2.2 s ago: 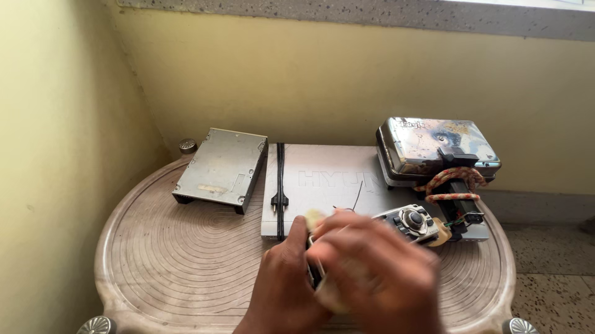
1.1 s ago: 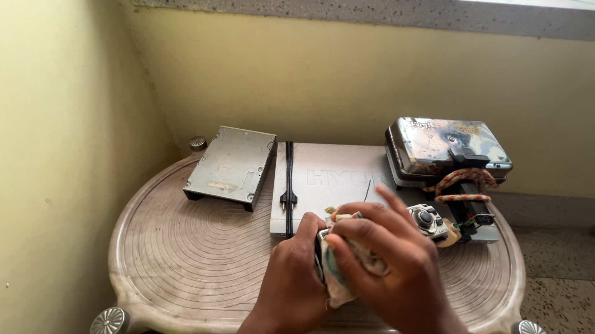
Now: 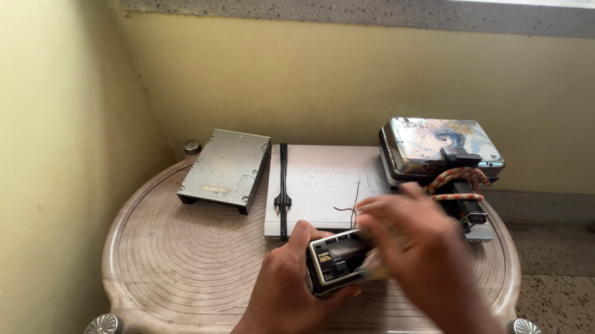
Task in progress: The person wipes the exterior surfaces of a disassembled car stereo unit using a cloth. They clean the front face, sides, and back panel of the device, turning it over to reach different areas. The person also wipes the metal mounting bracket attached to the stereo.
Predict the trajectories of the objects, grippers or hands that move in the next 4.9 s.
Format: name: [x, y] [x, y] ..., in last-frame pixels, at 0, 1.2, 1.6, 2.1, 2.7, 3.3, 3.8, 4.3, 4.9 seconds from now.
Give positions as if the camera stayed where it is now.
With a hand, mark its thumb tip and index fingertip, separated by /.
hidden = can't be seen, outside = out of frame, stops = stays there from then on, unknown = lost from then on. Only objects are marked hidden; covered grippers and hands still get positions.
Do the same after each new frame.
car stereo unit: [363, 252] [360, 255] [371, 251] [372, 251] [380, 264] [374, 259] [366, 250] [358, 250] [370, 249]
crumpled cleaning cloth: [379, 249] [368, 235] [398, 234] [398, 237] [346, 254] [347, 258] [356, 247] [373, 247] [396, 238]
left hand: [358, 292]/[328, 242] [355, 292]/[323, 245] [362, 292]/[325, 247] [355, 289]/[331, 246] [343, 279]/[326, 257] [337, 278]/[321, 255] [331, 270]/[318, 252] [332, 278]/[317, 251] [331, 280]/[320, 251]
right hand: [362, 221]/[363, 214] [342, 224]/[342, 213] [393, 212]/[392, 209] [390, 220]/[389, 222] [336, 240]/[333, 231] [331, 241]/[330, 232] [345, 233]/[340, 221] [365, 227]/[358, 213] [384, 219]/[379, 205]

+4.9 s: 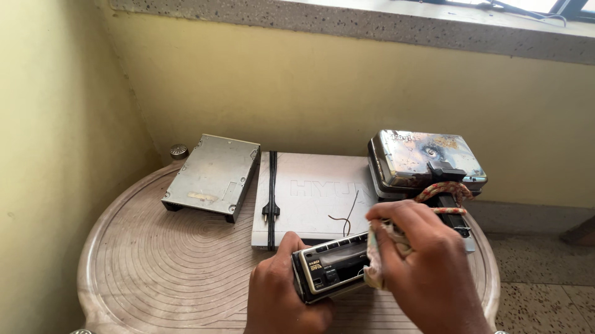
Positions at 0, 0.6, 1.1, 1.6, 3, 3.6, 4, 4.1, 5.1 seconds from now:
car stereo unit: [357, 261] [358, 261] [353, 255] [358, 251] [348, 244] [353, 260] [347, 257] [348, 257] [359, 267]
crumpled cleaning cloth: [383, 250] [383, 254] [373, 269] [360, 286] [387, 252] [427, 237] [401, 244] [404, 247] [400, 251]
left hand: [317, 293]/[306, 263] [321, 292]/[306, 265] [322, 283]/[306, 256] [330, 278]/[306, 261] [340, 280]/[313, 252] [343, 300]/[321, 258] [347, 291]/[318, 251] [348, 291]/[317, 251] [350, 305]/[324, 259]
right hand: [371, 231]/[367, 216] [374, 237]/[371, 227] [364, 252]/[363, 245] [347, 275]/[346, 263] [384, 225]/[384, 215] [450, 210]/[442, 203] [401, 225]/[398, 218] [408, 222]/[400, 215] [385, 227]/[388, 219]

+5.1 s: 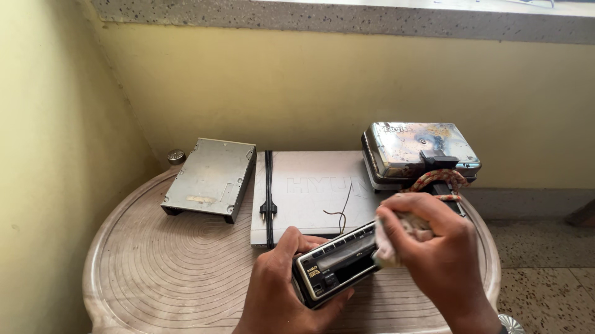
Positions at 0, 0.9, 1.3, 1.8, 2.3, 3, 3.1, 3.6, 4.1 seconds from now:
crumpled cleaning cloth: [396, 237] [395, 235] [386, 241] [398, 232] [390, 234] [371, 236] [392, 224] [407, 217] [394, 224]
left hand: [348, 291]/[321, 249] [354, 292]/[323, 249] [356, 293]/[323, 250] [352, 290]/[322, 249] [354, 289]/[323, 247] [355, 287]/[323, 246] [352, 284]/[320, 247] [351, 286]/[319, 250] [351, 274]/[317, 243]
right hand: [380, 214]/[383, 206] [395, 215]/[388, 209] [376, 222]/[370, 221] [401, 211]/[388, 202] [391, 210]/[383, 202] [362, 217]/[356, 214] [395, 206]/[384, 196] [399, 198]/[388, 196] [403, 202]/[390, 196]

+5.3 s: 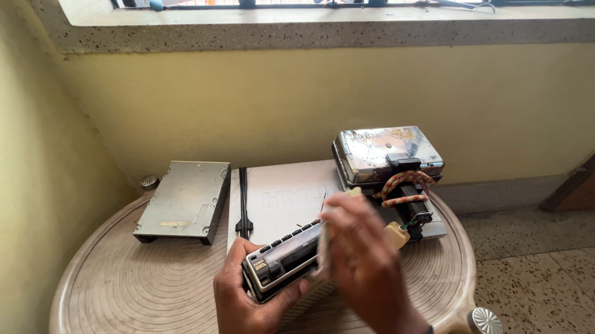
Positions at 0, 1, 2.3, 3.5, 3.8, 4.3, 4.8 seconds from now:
car stereo unit: [301, 254] [310, 260] [314, 267] [310, 257] [309, 254] stops
crumpled cleaning cloth: [333, 241] [378, 229] [384, 247] [355, 238] [358, 224] [346, 230] [335, 245]
left hand: [306, 278]/[271, 262] [312, 288]/[280, 261] [312, 299]/[284, 265] [317, 288]/[280, 265] [318, 292]/[286, 260] [318, 288]/[282, 264] [323, 285]/[285, 259]
right hand: [327, 229]/[324, 215] [374, 190]/[352, 185] [366, 211]/[355, 213] [364, 225]/[364, 212] [362, 212]/[359, 204] [349, 223]/[355, 205] [330, 238]/[334, 222]

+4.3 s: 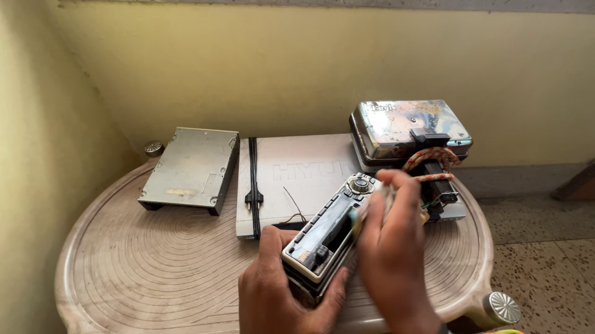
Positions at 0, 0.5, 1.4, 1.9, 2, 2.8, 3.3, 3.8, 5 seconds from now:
car stereo unit: [331, 230] [333, 229] [333, 231] [334, 228] [329, 231] [341, 234] [341, 229] [341, 228] [355, 237]
crumpled cleaning cloth: [374, 208] [367, 224] [382, 220] [373, 229] [343, 259] [382, 224] [364, 234] [376, 221] [433, 195]
left hand: [343, 269]/[304, 241] [351, 267]/[308, 236] [344, 290]/[302, 237] [342, 287]/[301, 235] [336, 278]/[300, 242] [346, 288]/[304, 240] [336, 284]/[307, 237] [339, 287]/[303, 240] [337, 296]/[316, 240]
right hand: [378, 200]/[385, 181] [362, 215]/[368, 198] [375, 206]/[379, 191] [367, 218]/[367, 201] [338, 254]/[335, 237] [378, 224]/[383, 199] [357, 246]/[357, 222] [375, 224]/[375, 197] [430, 203]/[436, 175]

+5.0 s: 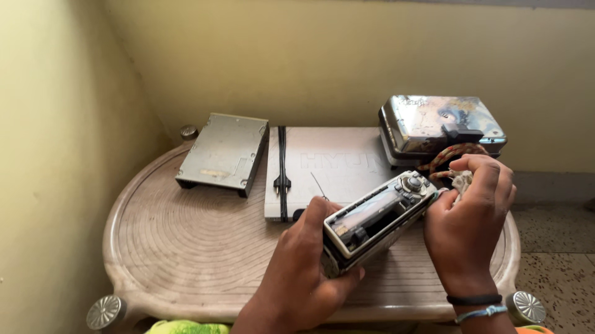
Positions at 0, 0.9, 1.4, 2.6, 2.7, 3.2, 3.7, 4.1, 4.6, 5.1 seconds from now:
car stereo unit: [379, 215] [378, 216] [365, 213] [385, 217] [362, 229] [354, 230] [335, 231] [319, 241] [315, 218] [321, 219]
crumpled cleaning cloth: [457, 184] [449, 190] [398, 206] [346, 251] [377, 236] [381, 223] [392, 220] [350, 248] [346, 232] [351, 222]
left hand: [359, 268]/[342, 216] [360, 268]/[339, 216] [357, 260]/[334, 216] [358, 255]/[341, 217] [352, 271]/[341, 224] [349, 282]/[323, 214] [304, 250]/[301, 240] [322, 254]/[302, 224] [284, 237]/[284, 201] [287, 243]/[292, 202]
right hand: [454, 192]/[461, 164] [442, 190]/[454, 159] [395, 190]/[393, 171] [331, 232]/[327, 221] [358, 205]/[356, 191] [371, 211]/[377, 193] [385, 197]/[384, 193] [342, 226]/[348, 207] [347, 224]/[342, 199] [352, 204]/[350, 183]

